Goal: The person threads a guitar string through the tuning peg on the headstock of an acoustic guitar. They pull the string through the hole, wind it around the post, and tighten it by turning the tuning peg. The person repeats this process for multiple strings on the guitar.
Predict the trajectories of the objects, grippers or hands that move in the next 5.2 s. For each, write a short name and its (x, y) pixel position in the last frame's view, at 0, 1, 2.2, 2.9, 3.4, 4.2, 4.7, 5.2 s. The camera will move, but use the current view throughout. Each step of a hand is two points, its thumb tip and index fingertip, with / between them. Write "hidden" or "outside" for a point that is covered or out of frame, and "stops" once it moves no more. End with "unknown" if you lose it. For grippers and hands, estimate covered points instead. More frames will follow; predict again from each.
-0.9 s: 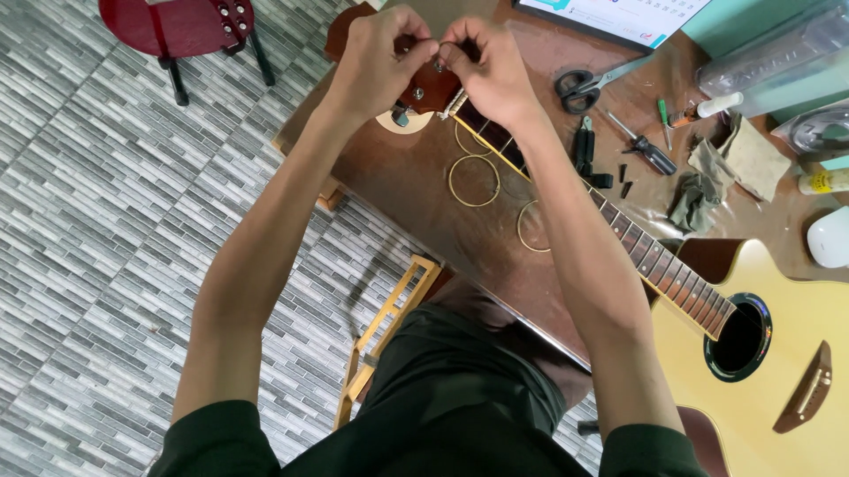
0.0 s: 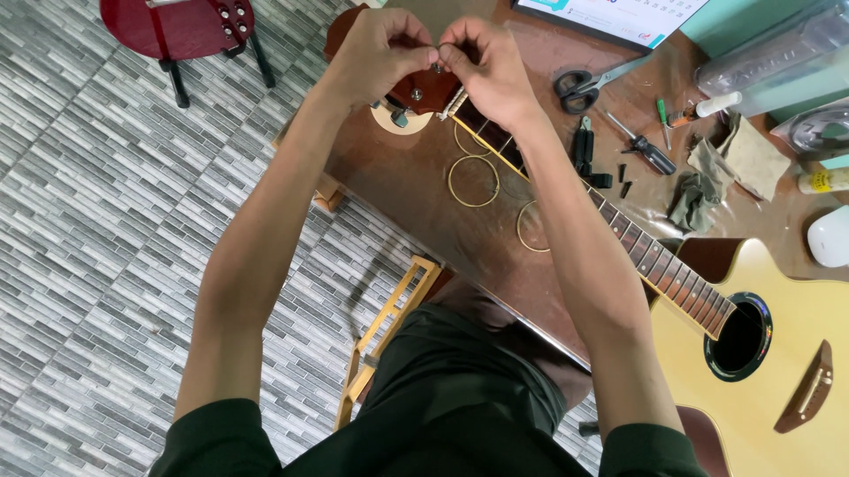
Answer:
left hand: (437, 56)/(431, 55) (420, 54)/(418, 56) (423, 55)/(417, 50) (435, 50)/(426, 36) (431, 52)/(426, 38) (438, 50)/(425, 44) (435, 53)/(426, 46) (436, 52)/(429, 57)
right hand: (439, 51)/(441, 58) (440, 55)/(440, 62) (434, 50)/(434, 50) (460, 50)/(452, 55) (446, 49)/(436, 50) (442, 45)/(429, 41) (444, 46)/(431, 39) (452, 41)/(441, 35)

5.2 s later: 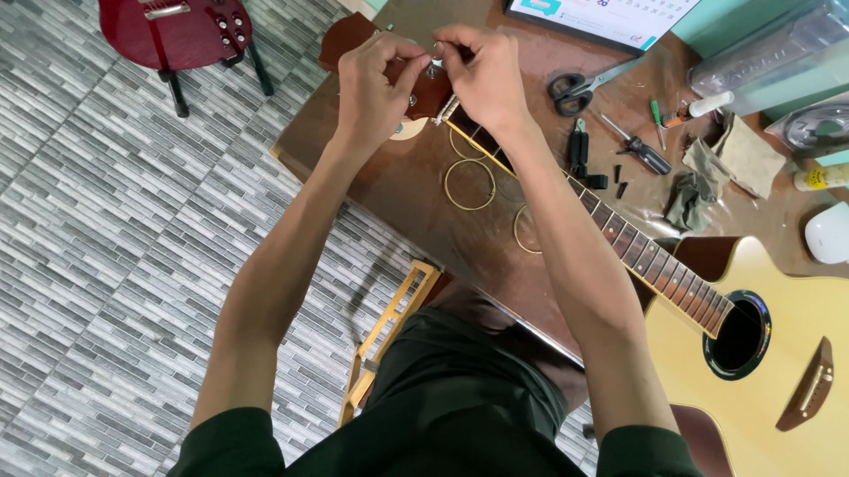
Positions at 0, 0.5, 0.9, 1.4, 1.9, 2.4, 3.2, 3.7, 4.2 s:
yellow acoustic guitar: (702, 307) (702, 307) (702, 307) (702, 307) (702, 307) (702, 307) (741, 305) (706, 279) (717, 323)
thin metal guitar string: (434, 52) (431, 48) (431, 48) (434, 60) (424, 55) (439, 61) (634, 200) (751, 282) (751, 282)
left hand: (428, 54)/(421, 60) (429, 52)/(423, 64) (429, 55)/(429, 55) (433, 66)/(427, 65) (413, 73)/(417, 69) (403, 162)/(410, 150) (417, 129)/(357, 110) (369, 120)/(289, 107) (418, 120)/(349, 90)
right hand: (443, 43)/(432, 38) (435, 45)/(427, 41) (432, 46)/(423, 43) (433, 39)/(421, 42) (425, 26)/(420, 41) (459, 50)/(434, 45) (585, 240)/(623, 208) (637, 373)/(715, 314) (622, 404)/(715, 352)

